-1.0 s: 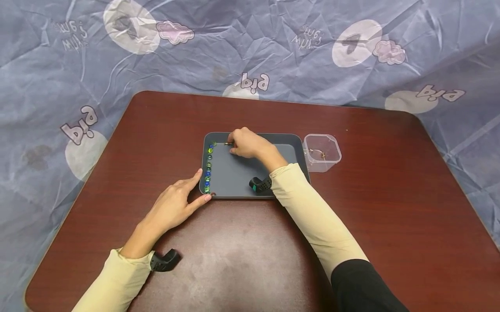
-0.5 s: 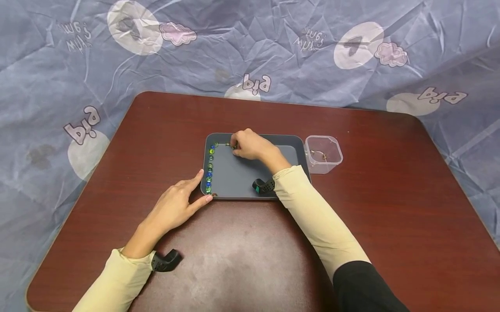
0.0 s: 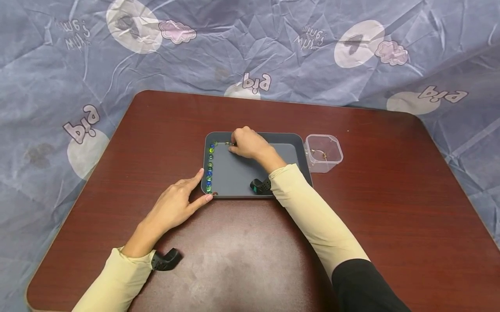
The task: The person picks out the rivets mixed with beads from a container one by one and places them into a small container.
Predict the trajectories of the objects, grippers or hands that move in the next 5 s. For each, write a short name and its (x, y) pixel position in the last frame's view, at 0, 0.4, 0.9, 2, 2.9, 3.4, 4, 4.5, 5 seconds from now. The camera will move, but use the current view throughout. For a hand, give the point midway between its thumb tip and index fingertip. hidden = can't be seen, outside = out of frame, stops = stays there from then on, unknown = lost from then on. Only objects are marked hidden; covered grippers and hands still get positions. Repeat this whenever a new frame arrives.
small brass rivet: hidden hidden hidden (244, 145) (257, 147) (264, 146) (274, 143) (282, 140) (295, 138)
right hand: (236, 148) (237, 149) (239, 147) (250, 146) (263, 147) (270, 147) (280, 143) (288, 141) (301, 139)

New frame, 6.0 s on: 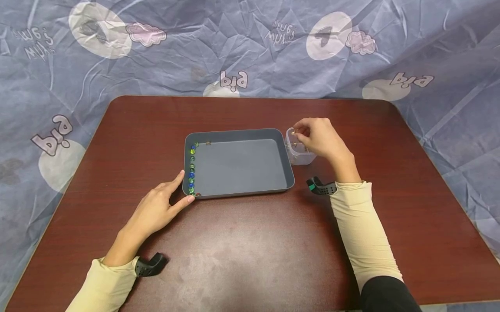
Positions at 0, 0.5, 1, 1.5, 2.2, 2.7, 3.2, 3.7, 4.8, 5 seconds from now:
right hand: (302, 132) (299, 132) (294, 131) (285, 132) (273, 131) (261, 130) (251, 128) (239, 127) (215, 141) (213, 146)

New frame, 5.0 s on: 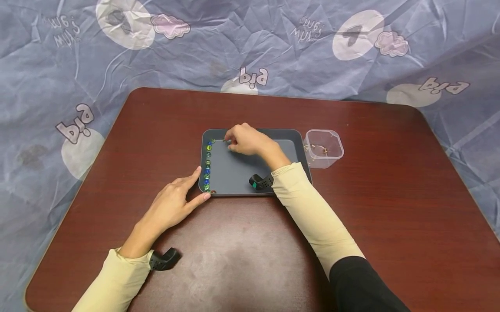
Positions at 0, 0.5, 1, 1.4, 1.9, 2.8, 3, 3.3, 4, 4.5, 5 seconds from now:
small brass rivet: (225, 140) (225, 141) hidden hidden hidden hidden hidden hidden hidden hidden (254, 145)
right hand: (231, 144) (230, 145) (231, 146) (231, 146) (232, 145) (237, 146) (239, 146) (241, 144) (246, 143) (252, 143) (259, 144)

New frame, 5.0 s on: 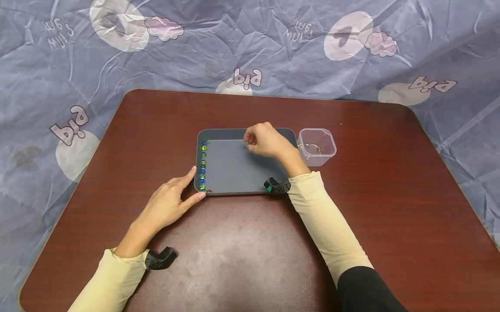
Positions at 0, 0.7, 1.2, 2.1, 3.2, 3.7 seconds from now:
small brass rivet: (248, 144) (256, 145) (261, 144) (273, 139) (289, 135) hidden
right hand: (253, 143) (262, 143) (267, 142) (279, 139) (295, 135) unknown

